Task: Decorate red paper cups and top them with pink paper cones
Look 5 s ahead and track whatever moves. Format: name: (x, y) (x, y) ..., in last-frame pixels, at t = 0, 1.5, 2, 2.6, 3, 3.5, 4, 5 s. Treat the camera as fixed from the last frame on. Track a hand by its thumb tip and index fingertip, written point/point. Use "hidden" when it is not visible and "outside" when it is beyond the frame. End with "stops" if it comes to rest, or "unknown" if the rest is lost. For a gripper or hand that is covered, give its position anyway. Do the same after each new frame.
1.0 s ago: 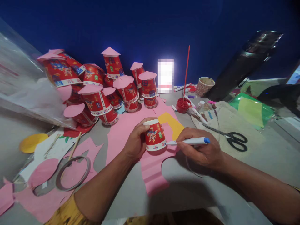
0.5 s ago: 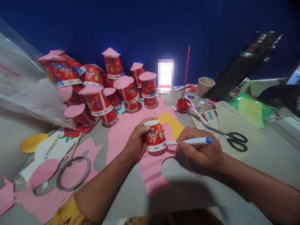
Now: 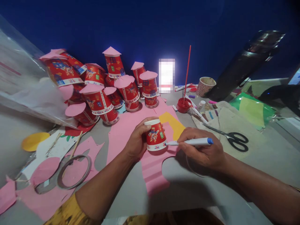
white marker with blue end: (190, 142) (190, 142) (189, 143) (194, 136) (197, 132) (191, 149) (185, 152) (185, 150)
left hand: (153, 127)/(157, 119) (153, 127)/(158, 119) (153, 127)/(158, 119) (151, 126)/(156, 118) (146, 124)/(153, 115) (156, 124)/(147, 118) (159, 125)/(153, 120) (159, 125)/(153, 121)
right hand: (180, 143)/(179, 147) (180, 144)/(179, 147) (179, 145)/(177, 147) (185, 136)/(184, 140) (188, 131)/(187, 135) (179, 151)/(178, 151) (175, 153)/(172, 156) (174, 152)/(173, 154)

